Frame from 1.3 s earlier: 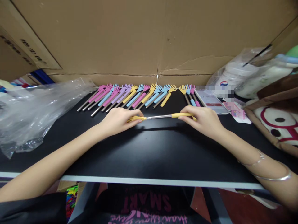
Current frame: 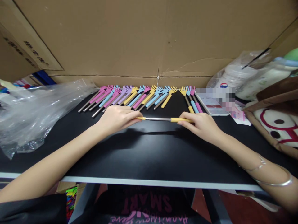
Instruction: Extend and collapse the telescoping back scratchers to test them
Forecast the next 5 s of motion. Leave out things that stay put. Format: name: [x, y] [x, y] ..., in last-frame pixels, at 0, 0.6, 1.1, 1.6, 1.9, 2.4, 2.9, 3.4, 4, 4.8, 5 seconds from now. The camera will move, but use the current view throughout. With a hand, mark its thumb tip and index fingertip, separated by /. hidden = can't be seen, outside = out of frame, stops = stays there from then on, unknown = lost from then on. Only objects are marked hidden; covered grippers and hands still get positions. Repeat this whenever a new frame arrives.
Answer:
left hand: [142, 120]/[138, 117] [142, 119]/[140, 118] [142, 122]/[140, 122] [142, 122]/[140, 122] [142, 120]/[140, 119] [142, 120]/[139, 119] [142, 121]/[139, 119] [142, 120]/[139, 119] [142, 120]/[140, 119] [143, 123]/[143, 121] [143, 123]/[143, 121]

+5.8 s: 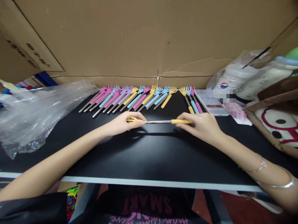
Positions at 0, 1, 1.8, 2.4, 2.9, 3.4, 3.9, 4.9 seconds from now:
yellow telescoping back scratcher: [163, 122] [163, 119] [163, 110] [162, 112] [160, 113] [163, 113] [162, 114] [159, 120]
left hand: [145, 124]/[144, 125] [144, 121]/[142, 118] [136, 106]/[137, 107] [134, 107]/[136, 106] [136, 106]/[136, 108] [138, 119]/[137, 110] [136, 117]/[134, 109] [139, 125]/[138, 118]
right hand: [176, 124]/[178, 121] [180, 120]/[178, 117] [184, 113]/[186, 111] [182, 115]/[182, 114] [181, 117]/[182, 117] [182, 116]/[182, 114] [182, 119]/[183, 115] [179, 120]/[177, 120]

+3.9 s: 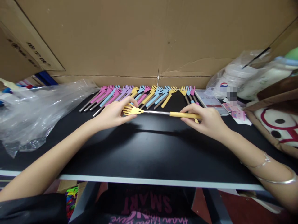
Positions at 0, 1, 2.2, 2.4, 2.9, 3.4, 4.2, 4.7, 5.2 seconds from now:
yellow telescoping back scratcher: [162, 113] [160, 119] [159, 121] [160, 121] [159, 121] [160, 121] [160, 122] [158, 122] [159, 117]
left hand: [136, 116]/[135, 108] [139, 124]/[138, 117] [138, 123]/[138, 118] [138, 122]/[138, 118] [139, 122]/[138, 118] [140, 122]/[139, 118] [140, 122]/[139, 119] [141, 122]/[140, 120] [140, 118]/[140, 117]
right hand: [183, 118]/[183, 114] [179, 119]/[177, 119] [179, 121]/[177, 121] [179, 121]/[177, 121] [179, 122]/[177, 121] [179, 122]/[177, 121] [179, 122]/[177, 121] [178, 123]/[176, 122] [178, 118]/[178, 116]

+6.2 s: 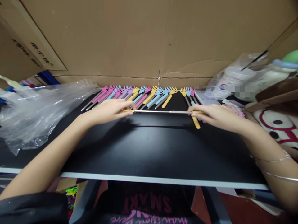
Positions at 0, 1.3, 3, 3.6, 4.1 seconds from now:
yellow telescoping back scratcher: [166, 112] [166, 121] [172, 100] [168, 115] [170, 122]
left hand: [133, 113]/[132, 112] [144, 121]/[144, 121] [113, 99]/[111, 100] [146, 117]/[140, 117] [153, 124]/[147, 123]
right hand: [192, 114]/[191, 115] [178, 120]/[176, 119] unknown

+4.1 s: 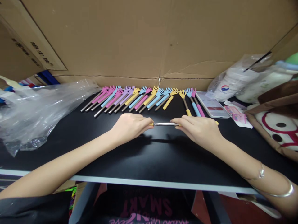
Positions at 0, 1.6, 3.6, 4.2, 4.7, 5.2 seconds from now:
yellow telescoping back scratcher: [171, 124] [169, 108] [167, 107] [171, 127] [173, 106] [175, 105]
left hand: [154, 126]/[148, 124] [115, 108]/[108, 115] unknown

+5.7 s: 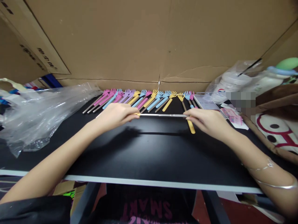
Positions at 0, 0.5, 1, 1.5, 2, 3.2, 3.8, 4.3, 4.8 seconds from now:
yellow telescoping back scratcher: [168, 116] [170, 128] [170, 122] [171, 108] [174, 108] [171, 112] [171, 109] [171, 107] [171, 123]
left hand: [139, 116]/[135, 118] [152, 130]/[147, 129] [149, 123]/[147, 120] [125, 108]/[121, 104] [112, 107]/[111, 102] [128, 112]/[126, 109] unknown
right hand: [188, 118]/[184, 118] [175, 128]/[174, 126] [177, 124]/[175, 120] [206, 110]/[205, 110] [222, 112]/[225, 115] [203, 117]/[202, 119] unknown

